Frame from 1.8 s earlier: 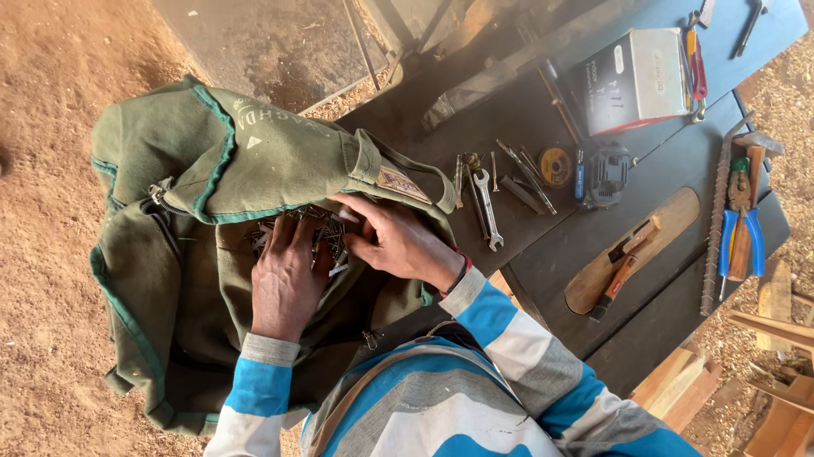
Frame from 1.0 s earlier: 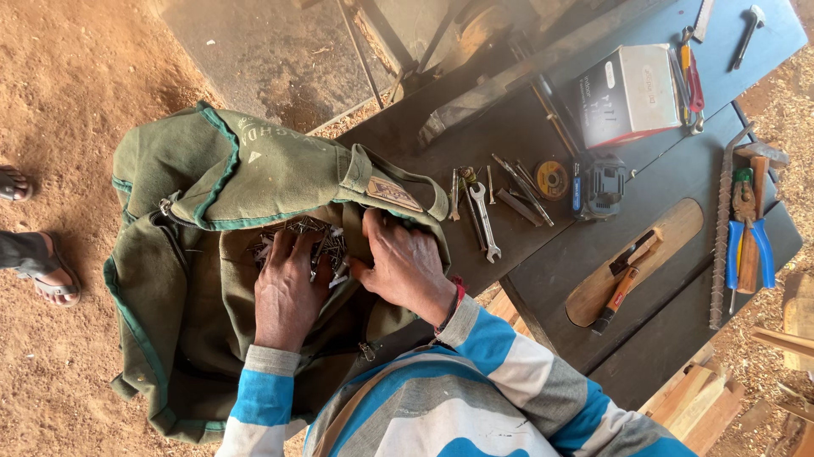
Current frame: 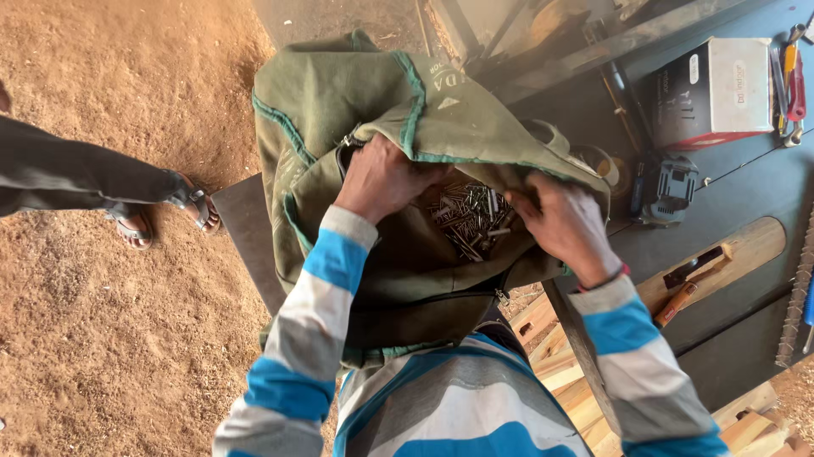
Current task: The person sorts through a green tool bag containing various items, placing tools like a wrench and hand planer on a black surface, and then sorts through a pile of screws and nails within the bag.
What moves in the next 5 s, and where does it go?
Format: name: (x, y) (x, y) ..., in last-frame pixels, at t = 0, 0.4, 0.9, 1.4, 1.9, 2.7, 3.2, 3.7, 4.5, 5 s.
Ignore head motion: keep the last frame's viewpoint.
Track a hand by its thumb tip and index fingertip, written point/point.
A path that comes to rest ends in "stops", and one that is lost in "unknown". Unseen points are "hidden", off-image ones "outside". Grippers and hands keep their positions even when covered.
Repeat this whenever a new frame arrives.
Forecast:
green canvas tool bag: (407, 203) (415, 197) (391, 205) (382, 212) (406, 210) stops
bunch of metal bits and bolts: hidden hidden hidden hidden hidden hidden hidden hidden (480, 224) (508, 209)
left hand: (448, 172)/(424, 145) (422, 237)/(417, 185) (431, 233)/(415, 213) (420, 126)/(412, 162) (450, 195)/(436, 194) (405, 227)/(442, 189) (444, 253)/(477, 200) (457, 253)/(469, 204) (470, 231)/(458, 219) (442, 204)/(440, 199)
right hand: (513, 200)/(531, 199) (519, 188)/(521, 175) (493, 206)/(501, 178) (486, 238)/(499, 185) (462, 246)/(465, 210) (479, 269)/(475, 225) (480, 240)/(492, 213) (495, 261)/(489, 212) (491, 238)/(500, 222) (508, 212)/(512, 207)

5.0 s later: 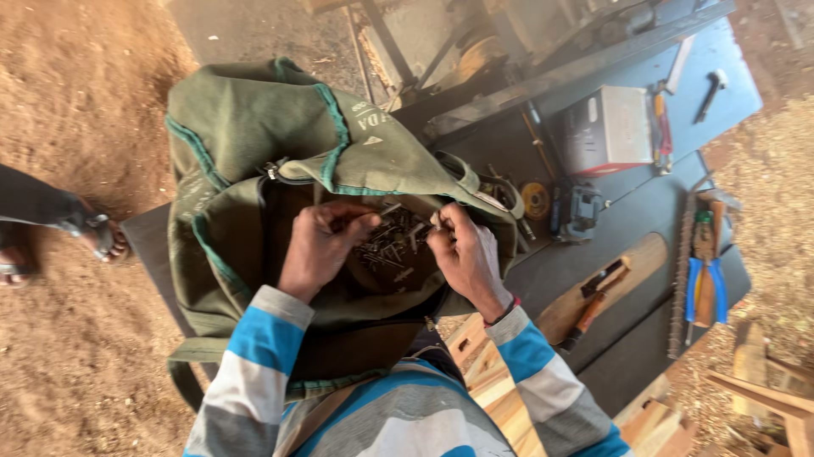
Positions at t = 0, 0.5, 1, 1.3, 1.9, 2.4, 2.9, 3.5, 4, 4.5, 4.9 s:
bunch of metal bits and bolts: (436, 222) (432, 226) (428, 230) (429, 232) (430, 237) (445, 230) (437, 230) (427, 230) (442, 238) (457, 248) (437, 244)
left hand: (373, 220)/(371, 216) (341, 195)/(353, 203) (368, 253)/(373, 218) (364, 225)/(363, 208) (371, 228)/(384, 214) (388, 249)/(386, 225) (384, 259)/(388, 233) (411, 251)/(399, 244) (411, 239)/(414, 242) (399, 218)/(419, 227) (371, 205)/(416, 212)
right hand: (437, 225)/(440, 220) (402, 238)/(412, 222) (436, 228)/(416, 224) (393, 258)/(401, 237) (430, 220)/(417, 227) (425, 233)/(422, 221) (432, 252)/(425, 228) (430, 231)/(424, 229) (451, 221)/(427, 212) (450, 215)/(435, 213) (417, 241)/(414, 244)

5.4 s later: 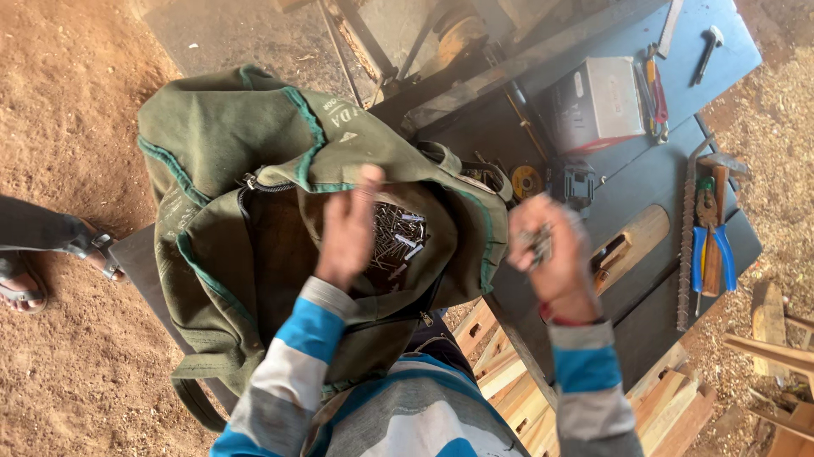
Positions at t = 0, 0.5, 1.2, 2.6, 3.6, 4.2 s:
green canvas tool bag: (313, 228) (277, 228) (279, 215) (272, 214) (346, 198) (346, 198)
bunch of metal bits and bolts: (539, 244) (519, 208) (499, 171) (475, 180) hidden hidden
handful of nails, screws and white wall plugs: (396, 236) (396, 236) (396, 236) (396, 236) (396, 236) (388, 216)
left hand: (369, 176)/(383, 186) (365, 161)/(323, 129) (417, 202)/(367, 156) (417, 233)/(382, 189) (376, 251)/(378, 192) (387, 255)/(391, 194)
right hand: (543, 202)/(530, 229) (408, 246)/(401, 239) (493, 184)/(508, 158) (446, 240)/(446, 187) (429, 220)/(425, 174) (428, 235)/(412, 197)

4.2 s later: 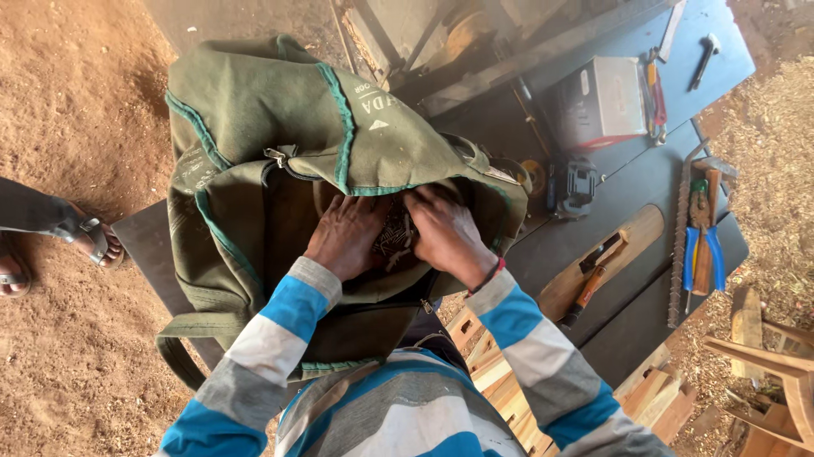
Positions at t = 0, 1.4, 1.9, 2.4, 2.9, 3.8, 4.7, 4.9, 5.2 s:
green canvas tool bag: (338, 208) (338, 208) (338, 208) (338, 208) (338, 208) (316, 207) (313, 220) (297, 225) (287, 224)
handful of nails, screws and white wall plugs: (396, 235) (386, 223) (390, 224) (378, 225) (422, 239) (584, 223) (586, 156) (574, 163) (579, 154)
left hand: (386, 259)/(390, 196) (366, 229)/(380, 196) (368, 223)/(376, 203) (399, 226)/(395, 177) (406, 213)/(416, 199) (420, 246)/(392, 188) (467, 268)/(462, 231) (481, 236)/(493, 196) (468, 228)/(466, 194)
right hand: (428, 237)/(411, 197) (403, 244)/(407, 187) (396, 240)/(405, 180) (421, 202)/(407, 204) (423, 186)/(403, 188) (554, 200)/(545, 205) (511, 160)/(499, 160) (509, 163)/(495, 164) (514, 158)/(503, 159)

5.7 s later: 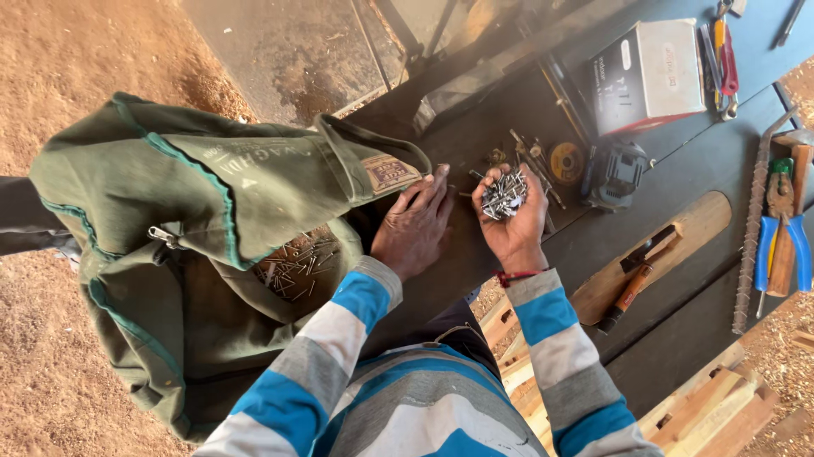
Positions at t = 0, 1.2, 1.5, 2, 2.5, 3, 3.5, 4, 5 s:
handful of nails, screws and white wall plugs: (504, 196) (475, 211) (469, 211) (471, 204) (472, 202) (470, 199) (462, 191) (465, 199) (441, 207)
left hand: (448, 228)/(442, 183) (439, 215)/(445, 187) (435, 217)/(442, 193) (438, 211)/(442, 194) (440, 209)/(444, 192) (441, 210)/(439, 201) (442, 206)/(440, 197) (446, 207)/(444, 202) (420, 220)/(425, 198)
right hand: (524, 163)/(508, 170) (510, 184)/(484, 182) (508, 181)/(484, 179) (509, 176)/(484, 172) (500, 172)/(478, 168) (488, 168)/(469, 166) (472, 165)/(457, 160) (476, 158)/(459, 158) (477, 158)/(460, 160)

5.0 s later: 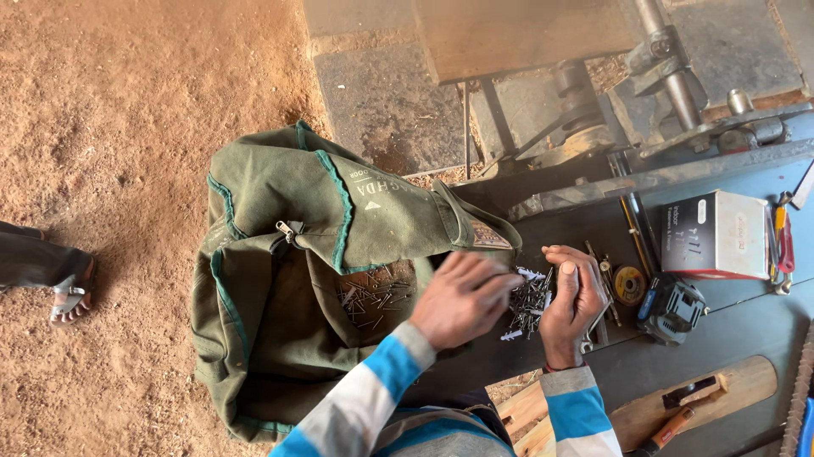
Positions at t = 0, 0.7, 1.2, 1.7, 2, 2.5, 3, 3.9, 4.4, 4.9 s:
green canvas tool bag: (343, 273) (323, 250) (324, 258) (325, 236) stops
small pile of loose nails: (375, 298) (375, 298) (375, 298) (373, 259) (371, 263) (368, 251) (368, 254) (378, 245) (377, 248) (372, 239)
left hand: (503, 297)/(516, 279) (365, 276)/(370, 257) (344, 281)/(340, 241) (349, 273)/(362, 248) (344, 277)/(362, 235) (345, 273)/(358, 233) (356, 263)/(364, 237) (361, 256)/(376, 224) (362, 250)/(378, 218) (376, 243)/(378, 223)
right hand: (569, 263)/(549, 260) (384, 285)/(379, 271) (399, 298)/(400, 253) (381, 267)/(385, 248) (383, 303)/(390, 275) (382, 290)/(388, 268) (392, 255)/(389, 243) (404, 266)/(389, 222) (392, 262)/(391, 222) (399, 244)/(395, 231)

